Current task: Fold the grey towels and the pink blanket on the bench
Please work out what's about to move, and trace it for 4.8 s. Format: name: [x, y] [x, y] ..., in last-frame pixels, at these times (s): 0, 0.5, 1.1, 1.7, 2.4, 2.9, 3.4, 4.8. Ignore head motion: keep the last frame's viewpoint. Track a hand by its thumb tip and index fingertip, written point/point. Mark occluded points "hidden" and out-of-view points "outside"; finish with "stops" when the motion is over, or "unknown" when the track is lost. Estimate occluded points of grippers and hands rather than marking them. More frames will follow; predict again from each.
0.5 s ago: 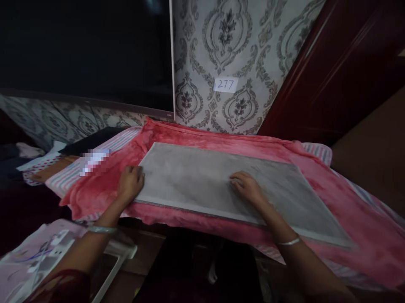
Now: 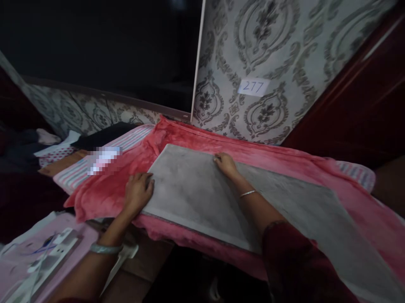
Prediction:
grey towel: [244, 206] [240, 208] [244, 206] [235, 198] [224, 193] [224, 188] [226, 186] [229, 189]
left hand: [152, 181]/[152, 176] [153, 182]/[153, 176] [152, 181]/[151, 176] [183, 173]/[181, 161] [215, 171]/[211, 162] unknown
right hand: [215, 160]/[213, 156] [213, 156]/[212, 157] [215, 171]/[216, 162] [241, 188]/[243, 176] [264, 187]/[265, 177] [296, 184]/[300, 179] [303, 188]/[308, 183] [388, 291]/[363, 272]

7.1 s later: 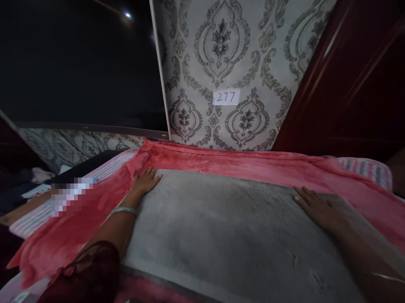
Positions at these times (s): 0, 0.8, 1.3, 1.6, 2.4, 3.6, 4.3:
grey towel: [240, 231] [226, 225] [223, 227] [220, 227] [221, 222] [230, 237] [228, 238]
right hand: [297, 198]/[296, 189] [330, 199]/[332, 194] [231, 190]/[228, 180] [287, 195]/[285, 185] [280, 205]/[277, 194] [221, 282]/[214, 256] [198, 292]/[189, 284]

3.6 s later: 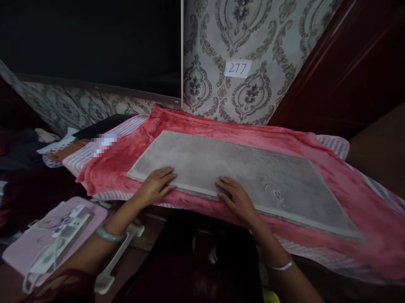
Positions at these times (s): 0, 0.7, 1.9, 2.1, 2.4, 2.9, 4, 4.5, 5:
grey towel: [228, 171] [227, 169] [224, 172] [225, 172] [228, 171] [231, 173] [210, 171] [206, 171] [210, 169]
left hand: [173, 185]/[176, 175] [180, 190]/[187, 188] [177, 196]/[183, 190] [180, 179]/[184, 181] [192, 167]/[190, 155] [189, 152]/[186, 145] [175, 134]/[170, 131] unknown
right hand: [220, 193]/[216, 183] [207, 195]/[200, 193] [207, 199]/[201, 196] [206, 194]/[202, 194] [197, 174]/[197, 162] [199, 166]/[197, 160] [243, 150]/[244, 144] [293, 159]/[296, 155] [282, 169]/[285, 160]

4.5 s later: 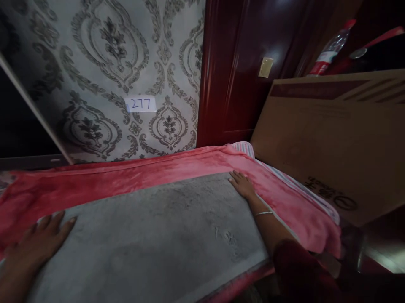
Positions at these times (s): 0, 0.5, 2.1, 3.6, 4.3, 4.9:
grey towel: [152, 240] [148, 251] [145, 247] [153, 255] [164, 243] [160, 250]
right hand: [230, 179]/[230, 173] [226, 198]/[224, 185] [263, 224]/[270, 211] outside [164, 207]/[162, 195] outside

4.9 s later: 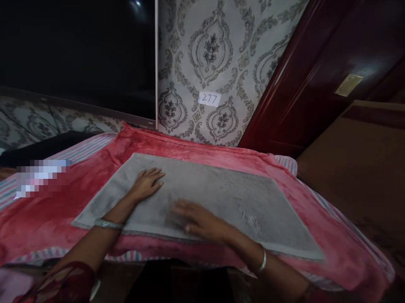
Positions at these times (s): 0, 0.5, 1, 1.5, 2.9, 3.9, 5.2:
grey towel: [201, 198] [204, 200] [201, 200] [194, 198] [193, 199] [188, 196] [201, 201]
left hand: [161, 182]/[164, 174] [155, 172]/[158, 171] [156, 173]/[159, 173] [158, 178]/[159, 174] [210, 183]/[211, 174] [210, 182]/[211, 174] [145, 187]/[147, 175]
right hand: [181, 229]/[171, 207] [182, 180]/[182, 171] [148, 269]/[135, 240] [222, 181]/[223, 173] [236, 193]/[234, 182] [250, 181]/[249, 174] [211, 184]/[211, 175]

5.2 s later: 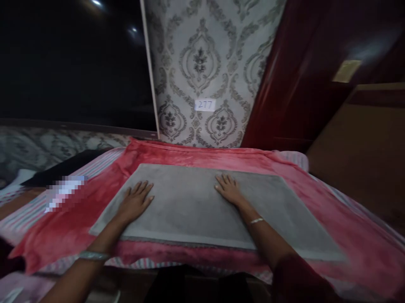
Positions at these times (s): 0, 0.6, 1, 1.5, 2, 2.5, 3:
grey towel: [208, 205] [217, 211] [217, 212] [207, 213] [216, 212] [208, 210] [202, 202]
left hand: [152, 194]/[155, 183] [144, 202]/[145, 190] [114, 210]/[117, 201] [110, 212]/[116, 201] [106, 211]/[114, 201] [106, 212]/[113, 199] [130, 187]/[131, 177]
right hand: [215, 187]/[216, 177] [185, 233]/[176, 214] [174, 189]/[174, 180] [120, 274]/[109, 244] [142, 210]/[141, 197] [143, 221]/[140, 207] [151, 234]/[149, 214]

